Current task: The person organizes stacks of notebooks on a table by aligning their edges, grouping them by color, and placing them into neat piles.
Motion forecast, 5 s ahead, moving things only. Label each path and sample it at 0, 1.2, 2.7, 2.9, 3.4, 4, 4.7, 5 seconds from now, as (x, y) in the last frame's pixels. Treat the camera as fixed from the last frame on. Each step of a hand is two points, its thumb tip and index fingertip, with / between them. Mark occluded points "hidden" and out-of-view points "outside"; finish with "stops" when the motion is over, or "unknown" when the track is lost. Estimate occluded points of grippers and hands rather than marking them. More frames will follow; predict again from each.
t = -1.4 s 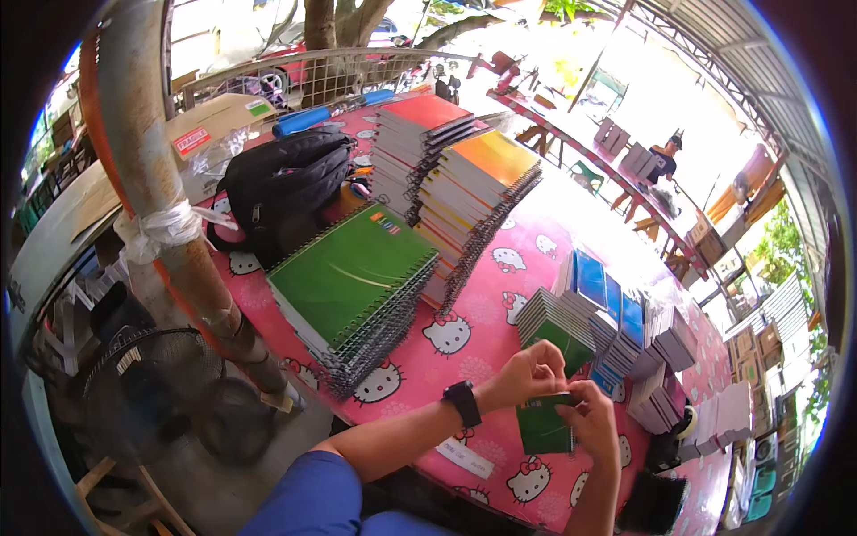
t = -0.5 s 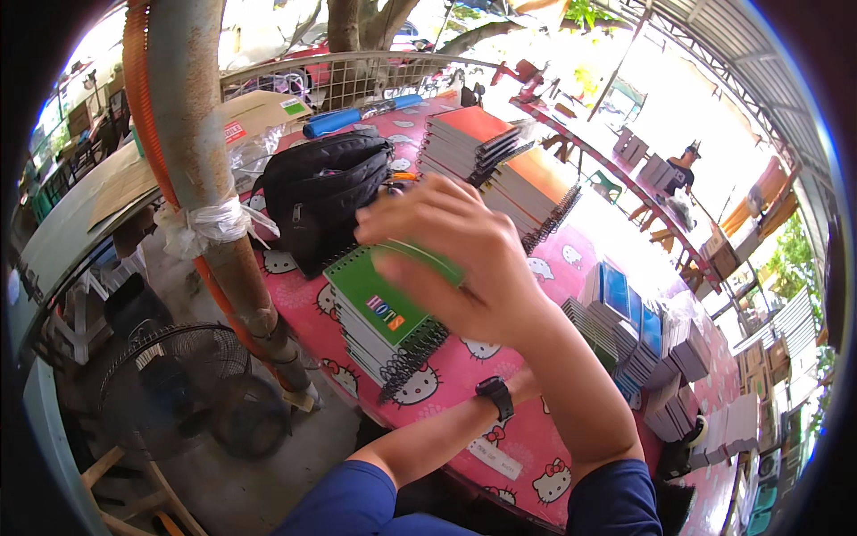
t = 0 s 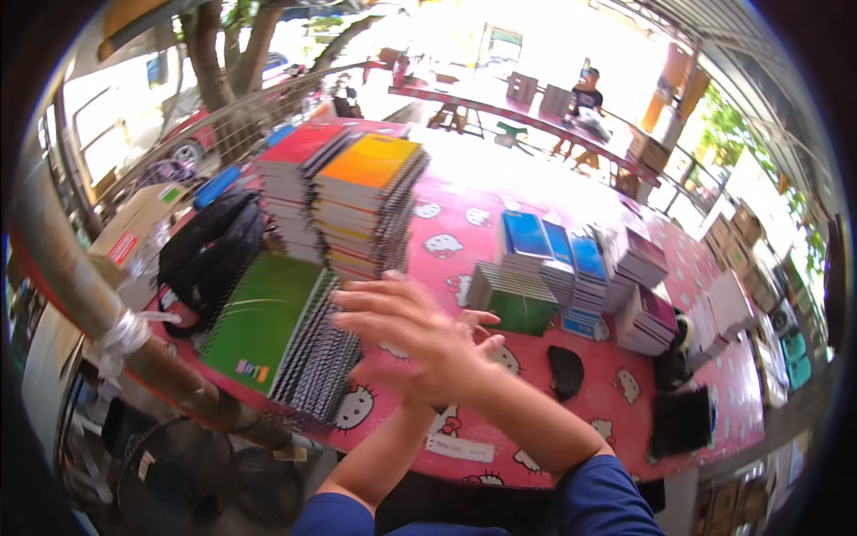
green spiral notebook: (520, 314) (514, 361) (510, 357) (511, 361) (513, 364) (510, 361) (506, 360) (513, 372)
black rubber pad: (565, 371) (565, 371) (565, 371) (565, 371) (565, 371) (559, 375) (555, 369) (545, 378)
black spiral coil: hidden hidden (562, 365) (561, 374) (557, 379) (560, 396) (559, 401) (550, 402)
left hand: (498, 339)/(491, 320) (518, 364)/(541, 354) (524, 362)/(530, 355) (524, 365)/(529, 358) (525, 373)/(530, 359) (547, 384)/(540, 376) (531, 395)/(530, 375) (518, 386)/(515, 375)
right hand: (358, 379)/(339, 320) (667, 406)/(673, 404) (550, 371)/(551, 357) (547, 378)/(547, 365) (554, 380)/(553, 353) (558, 397)/(563, 362) (549, 387)/(563, 356) (564, 379)/(540, 377)

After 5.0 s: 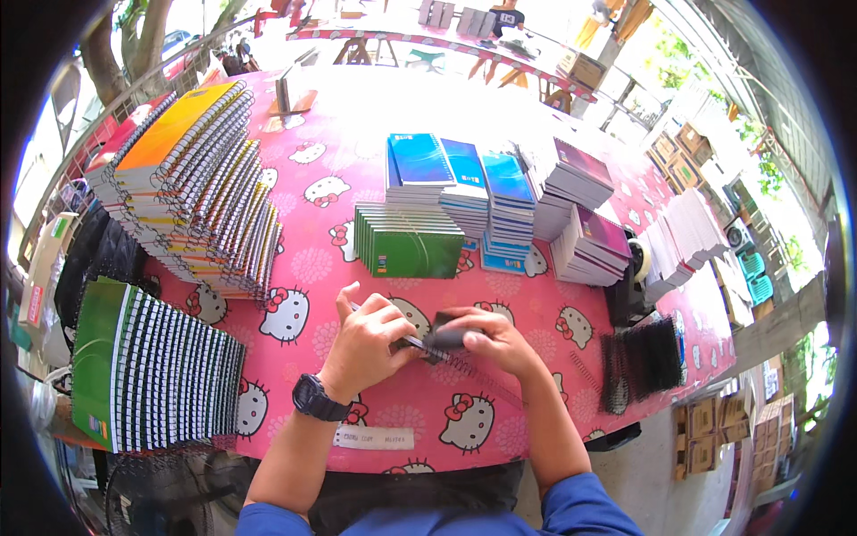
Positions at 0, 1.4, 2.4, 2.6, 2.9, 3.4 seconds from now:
green spiral notebook: (404, 339) (437, 354) (422, 337) (423, 339) (414, 339) (381, 341)
black rubber pad: (453, 335) (447, 331) (484, 333) stops
black spiral coil: (462, 366) (460, 359) (425, 331) (424, 336) (416, 336) (432, 323)
left hand: (418, 352)/(410, 340) (428, 349)/(410, 325) (423, 341)/(412, 324) (424, 341)/(415, 330) (430, 350)/(411, 334) (385, 287)/(382, 258)
right hand: (469, 342)/(445, 335) (467, 341)/(443, 331) (410, 338)/(415, 314) (405, 344)/(413, 324) (406, 347)/(416, 333) (450, 300)/(450, 272)

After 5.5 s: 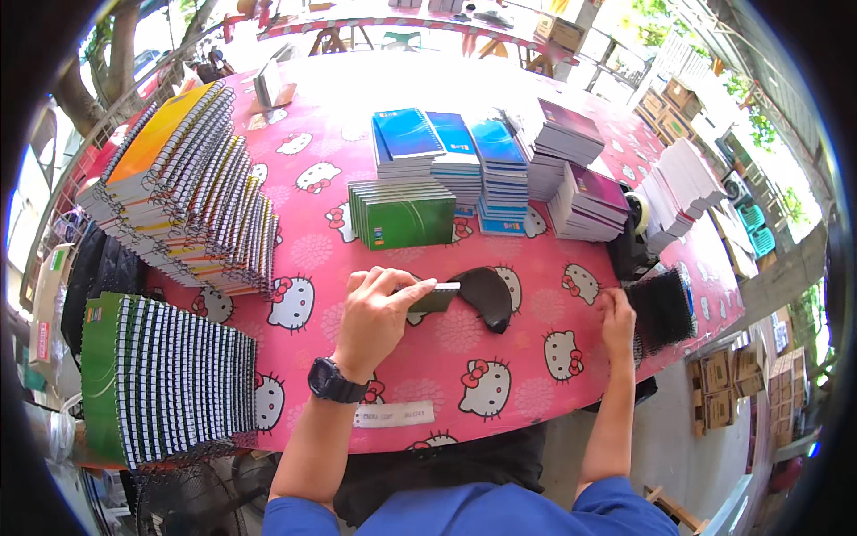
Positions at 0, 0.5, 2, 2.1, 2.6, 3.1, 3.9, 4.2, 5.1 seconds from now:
green spiral notebook: (415, 296) (413, 298) (416, 302) (417, 303) (404, 303) (408, 304) (409, 313) (407, 310) (427, 301)
black rubber pad: (486, 296) (486, 296) (486, 296) (486, 296) hidden hidden (477, 294) (477, 303) (444, 277)
black spiral coil: hidden (473, 284) (477, 293) (477, 295) (470, 299) (462, 301) (480, 324) (485, 326) (464, 311)
left hand: (406, 297)/(430, 282) (415, 293)/(423, 282) (434, 304)/(428, 283) (434, 306)/(433, 284) (431, 307)/(428, 293) (428, 308)/(427, 293) (451, 320)/(440, 301) (411, 314)/(397, 300) (414, 304)/(389, 280)
right hand: (595, 298)/(598, 291) (464, 298)/(454, 276) (465, 300)/(464, 279) (465, 304)/(469, 285) (453, 307)/(439, 283) (458, 300)/(442, 254) (490, 325)/(466, 285) (490, 300)/(473, 284) (453, 282)/(438, 270)

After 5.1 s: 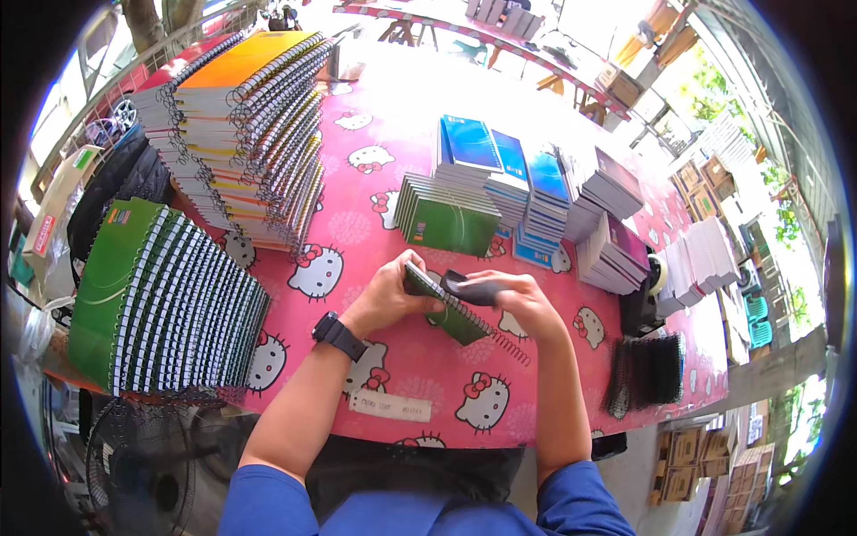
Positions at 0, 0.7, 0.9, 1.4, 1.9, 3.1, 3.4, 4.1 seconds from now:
green spiral notebook: (449, 307) (459, 307) (456, 311) (453, 309) (489, 301) (489, 343) (475, 341) (118, 157)
black rubber pad: (474, 288) (450, 275) stops
black spiral coil: (485, 326) (461, 298) (452, 284) (448, 290) (498, 284) (501, 334) (485, 324) hidden
left hand: (439, 306)/(421, 276) (448, 307)/(433, 279) (452, 296)/(440, 274) (454, 295)/(440, 286) (418, 255)/(409, 232) (474, 330)/(474, 319) (471, 327)/(474, 315) (432, 245)/(442, 241)
right hand: (487, 294)/(473, 280) (470, 288)/(488, 252) (445, 296)/(453, 267) (442, 303)/(456, 281) (503, 308)/(512, 293) (497, 353)/(507, 330) (478, 331)/(489, 311) unknown

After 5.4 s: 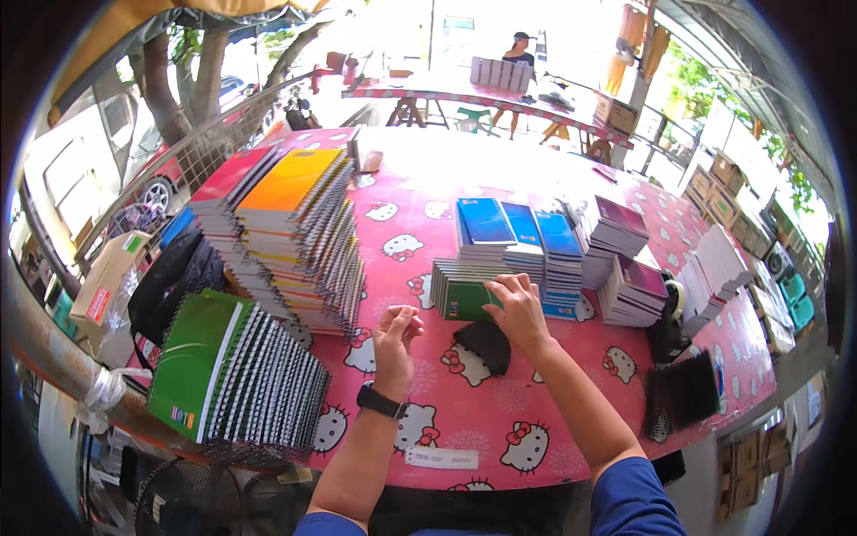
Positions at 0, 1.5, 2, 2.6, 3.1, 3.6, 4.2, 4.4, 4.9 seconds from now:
green spiral notebook: (475, 300) (479, 364) (473, 365) (468, 366) (464, 371) (461, 371) (471, 371) (475, 373) (477, 377)
black rubber pad: (485, 346) (485, 346) (485, 346) (485, 346) (476, 346) (469, 344) (524, 371) (520, 379) (503, 372)
black spiral coil: hidden hidden (535, 364) (520, 379) (528, 400) (521, 401) (531, 394) (535, 403) (509, 394)
left hand: (405, 308)/(411, 311) (486, 367)/(494, 362) (482, 369)/(492, 364) (491, 378)/(500, 360) (504, 397)/(499, 384) (500, 394)/(493, 386) (473, 382)/(465, 369) (473, 382)/(469, 371) (472, 383)/(483, 356)
right hand: (489, 301)/(486, 288) (643, 352)/(645, 347) (525, 374)/(523, 360) (517, 380)/(508, 355) (485, 376)/(472, 346) (471, 371)/(463, 337) (536, 388)/(518, 372) (534, 387)/(517, 371) (522, 382)/(508, 368)

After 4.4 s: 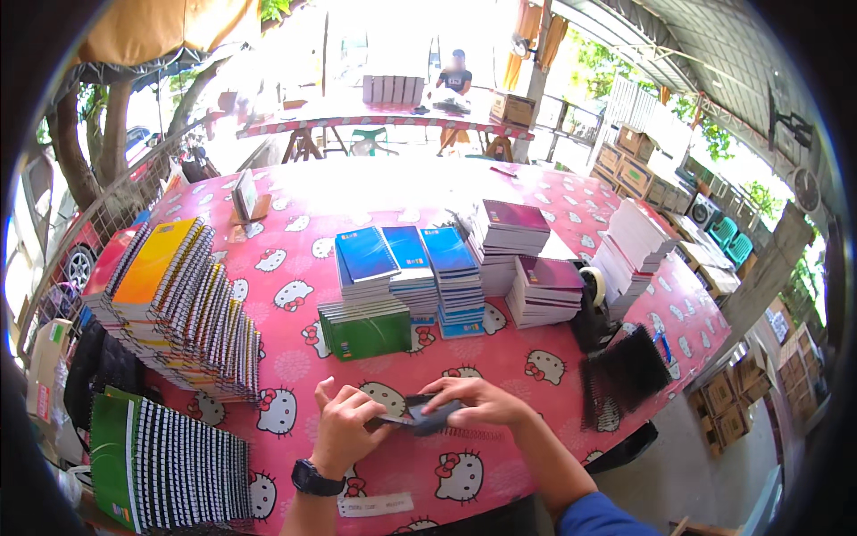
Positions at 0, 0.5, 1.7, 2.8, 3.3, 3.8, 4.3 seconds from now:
green spiral notebook: (383, 418) (385, 423) (378, 404) (393, 412) (409, 415) (417, 418) (410, 414)
black rubber pad: (433, 414) (412, 411) (421, 388) (424, 408) (407, 404) (411, 405) (403, 412)
black spiral coil: (458, 431) (426, 430) (397, 406) (412, 417) (426, 417) (431, 416) (398, 399)
left hand: (387, 424)/(380, 415) (386, 426)/(387, 399) (372, 401)/(344, 354) (386, 411)/(371, 395) (397, 416)/(384, 399) stops
right hand: (449, 420)/(429, 405) (435, 417)/(420, 404) (434, 402)/(425, 382) (438, 403)/(425, 392) (437, 407)/(422, 392) (439, 403)/(424, 390) (409, 408)/(403, 377)

